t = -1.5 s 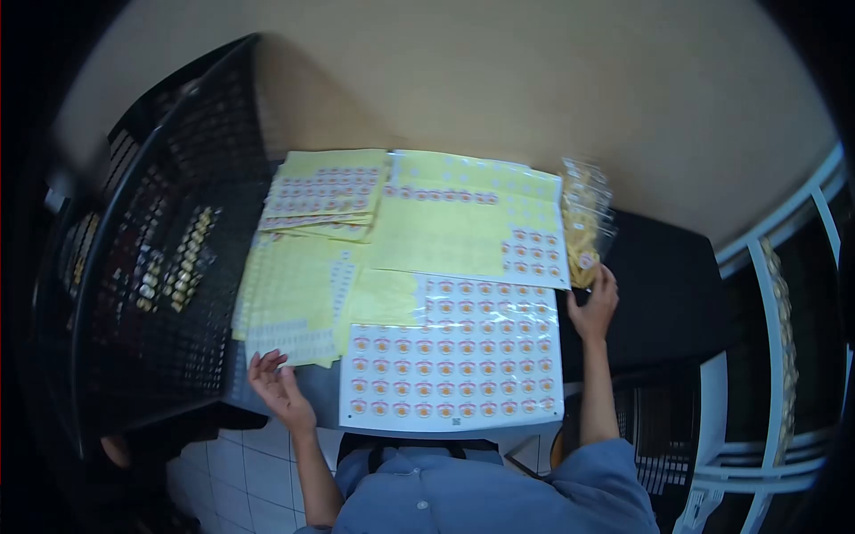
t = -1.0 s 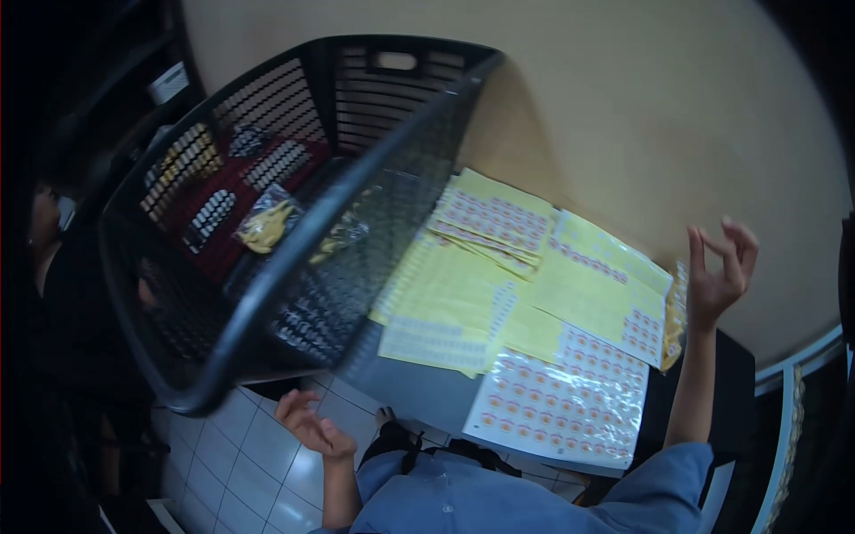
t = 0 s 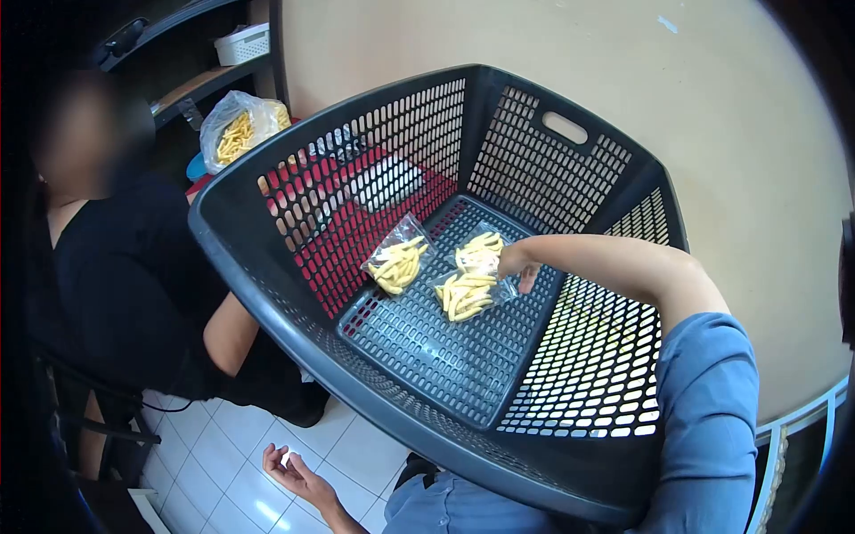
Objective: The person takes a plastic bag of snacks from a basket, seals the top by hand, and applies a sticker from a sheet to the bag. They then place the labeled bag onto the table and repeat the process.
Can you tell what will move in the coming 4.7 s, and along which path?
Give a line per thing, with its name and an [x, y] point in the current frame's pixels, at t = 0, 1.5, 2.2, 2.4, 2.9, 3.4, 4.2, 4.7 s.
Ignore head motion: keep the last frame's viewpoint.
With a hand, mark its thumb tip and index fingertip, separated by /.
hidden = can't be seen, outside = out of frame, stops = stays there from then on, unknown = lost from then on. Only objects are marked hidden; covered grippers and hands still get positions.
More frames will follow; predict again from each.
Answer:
clear zip bag of yellow snack sticks: [472, 294] hidden [697, 418] [693, 413] [686, 412] stops

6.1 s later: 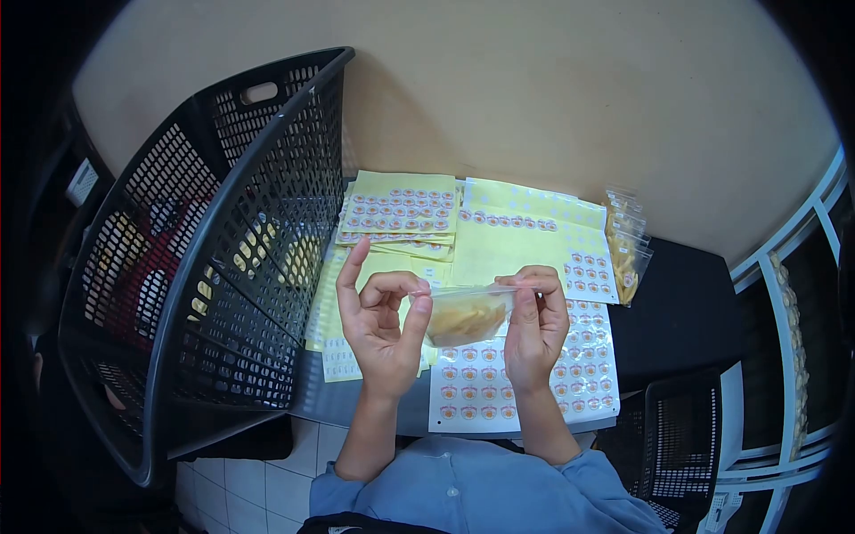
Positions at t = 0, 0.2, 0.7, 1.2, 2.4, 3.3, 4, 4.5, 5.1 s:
clear zip bag of yellow snack sticks: [468, 314] [467, 311] [447, 324] [441, 329] [448, 323] [432, 309] [397, 322] [380, 343] [323, 367]
left hand: [424, 295]/[363, 242] [431, 298]/[372, 245] [443, 308]/[383, 252] [439, 314]/[389, 265] [443, 300]/[390, 240] [423, 297]/[368, 249] [383, 307]/[339, 270] [355, 330]/[315, 286] [307, 350]/[342, 333]
right hand: [523, 290]/[516, 286] [511, 299]/[522, 274] [464, 305]/[467, 303] [453, 311]/[454, 311] [457, 301]/[463, 296] [446, 300]/[451, 298] [421, 304]/[430, 308] [412, 318]/[442, 316] [415, 314]/[407, 300]

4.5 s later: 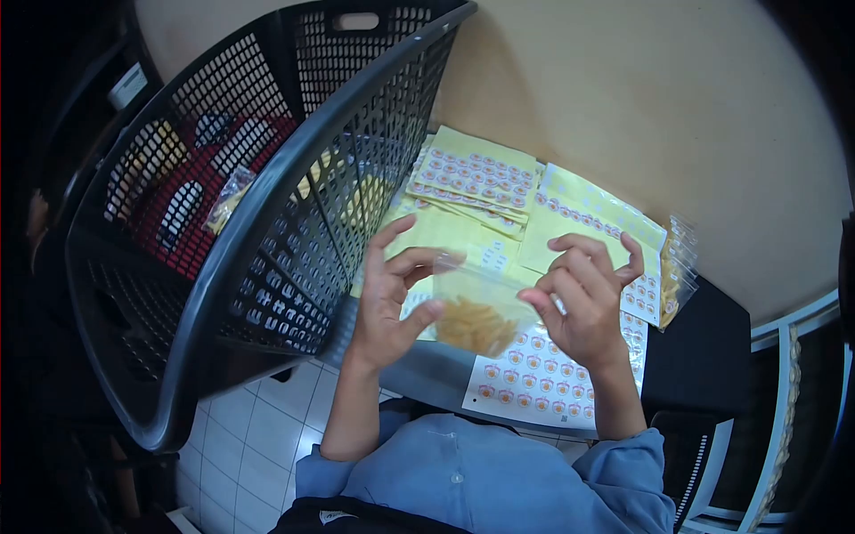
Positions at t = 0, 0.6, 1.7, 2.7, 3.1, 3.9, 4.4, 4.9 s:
clear zip bag of yellow snack sticks: [477, 310] [376, 319] [381, 305] [538, 318] [558, 323] [562, 330] [503, 288] [486, 280]
small white price sticker: hidden hidden [448, 302] [562, 292] [573, 295] [573, 300] [475, 245] [454, 243]
left hand: [451, 290]/[416, 230] [364, 297]/[405, 287] [372, 289]/[407, 280] [539, 333]/[537, 275] [561, 347]/[563, 287] [563, 354]/[563, 298] [494, 292]/[473, 253] [475, 282]/[456, 249]
right hand: [517, 291]/[546, 296] [486, 285]/[480, 269] [452, 305]/[454, 293] [568, 292]/[572, 261] [577, 298]/[594, 263] [574, 306]/[595, 272] [635, 246]/[634, 236] [619, 232]/[613, 230]

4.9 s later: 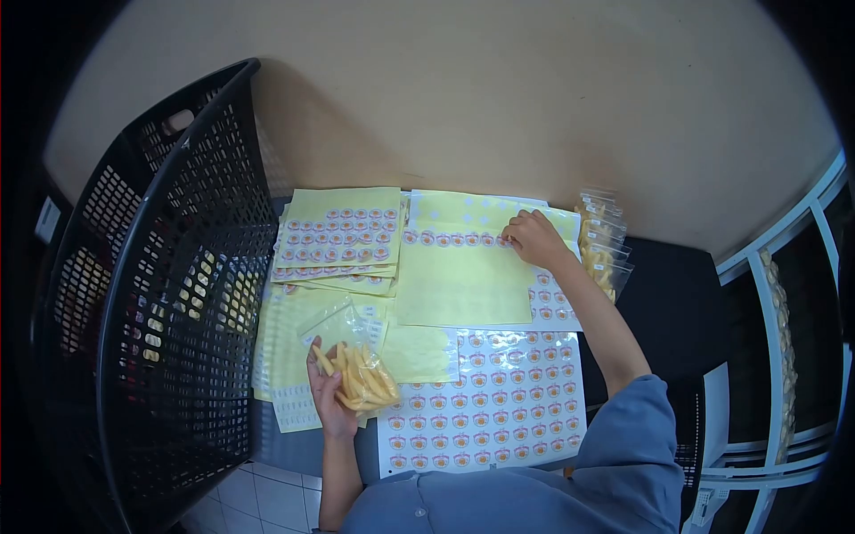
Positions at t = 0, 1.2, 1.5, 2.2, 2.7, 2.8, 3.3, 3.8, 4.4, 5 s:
clear zip bag of yellow snack sticks: [354, 363] [359, 378] [335, 393] [329, 391] [379, 402] [396, 405] [519, 417] [606, 410] [615, 322] [616, 314]
small white price sticker: [309, 338] [329, 309] [313, 318] [309, 314] [346, 333] [359, 335] [470, 355] [556, 359] [600, 291] [601, 281]
round pink and orange logo sticker: [506, 240] [371, 373] [347, 387] [351, 370] [396, 385] [412, 386] [508, 403] [578, 403] [602, 324] [608, 313]
left hand: [338, 374]/[318, 339] [365, 389]/[327, 330] [352, 399]/[312, 340] [350, 398]/[307, 336] [386, 388]/[357, 339] [402, 388]/[372, 343] [501, 413]/[477, 363] [575, 413]/[556, 364] [391, 432]/[366, 427] [340, 446]/[332, 440]
right hand: [515, 240]/[507, 240] [385, 362]/[332, 306] [362, 382]/[308, 329] [367, 384]/[353, 368] [406, 401]/[396, 374] [423, 400]/[412, 374] [518, 407]/[517, 388] [586, 419]/[621, 372] [602, 336]/[607, 323] [611, 324]/[625, 312]

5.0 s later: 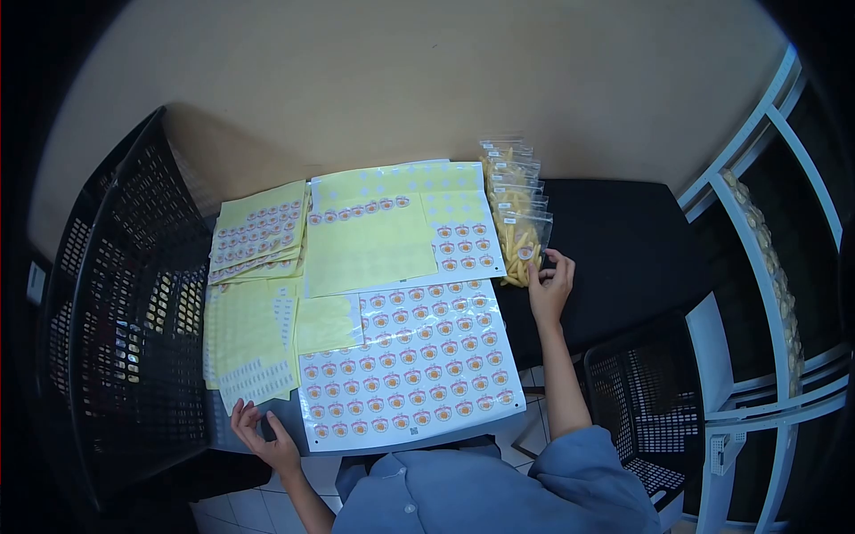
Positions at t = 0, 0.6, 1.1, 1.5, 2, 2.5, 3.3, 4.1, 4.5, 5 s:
clear zip bag of yellow snack sticks: [522, 248] [521, 250] [519, 249] [505, 252] stops
clear zip bag of yellow snack sticks: [127, 352] [127, 352] [127, 352] [127, 352] [127, 352] [127, 352] [132, 354] [83, 333] hidden hidden
left hand: [264, 417]/[254, 410] [266, 417]/[254, 409] [267, 416]/[255, 409] [266, 417]/[254, 410] [258, 431]/[241, 429] [191, 505]/[181, 503] [180, 520]/[168, 516] [166, 487]/[157, 480] [192, 500]/[191, 487] [240, 512]/[238, 487]
right hand: [532, 264]/[548, 250] [523, 264]/[526, 250] [525, 267]/[528, 250] [529, 291]/[534, 284] [498, 244]/[499, 242] unknown

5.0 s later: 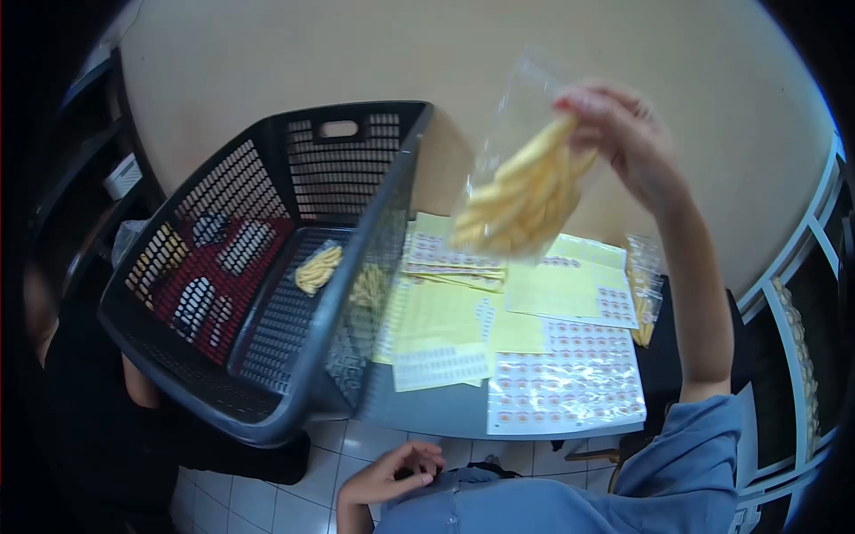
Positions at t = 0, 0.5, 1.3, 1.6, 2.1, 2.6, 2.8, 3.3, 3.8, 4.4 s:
clear zip bag of yellow snack sticks: [524, 174] [616, 325] [597, 318] [588, 318] [582, 316] [583, 317] [589, 318] [595, 323] [599, 321] [597, 316]
left hand: [430, 475]/[435, 448] [602, 314]/[598, 297] [597, 308]/[585, 281] [588, 304]/[574, 276] [582, 303]/[566, 275] [580, 304]/[558, 270] [589, 309]/[560, 264] [600, 314]/[559, 261] [601, 311]/[561, 261] [574, 303]/[540, 265]
right hand: [578, 103]/[552, 104] [623, 297]/[621, 293] [605, 307]/[606, 300] [596, 305]/[597, 300] [588, 305]/[590, 301] [594, 305]/[595, 299] [602, 307]/[602, 304] [606, 316]/[607, 312] [616, 311]/[614, 307] [629, 302]/[621, 300]

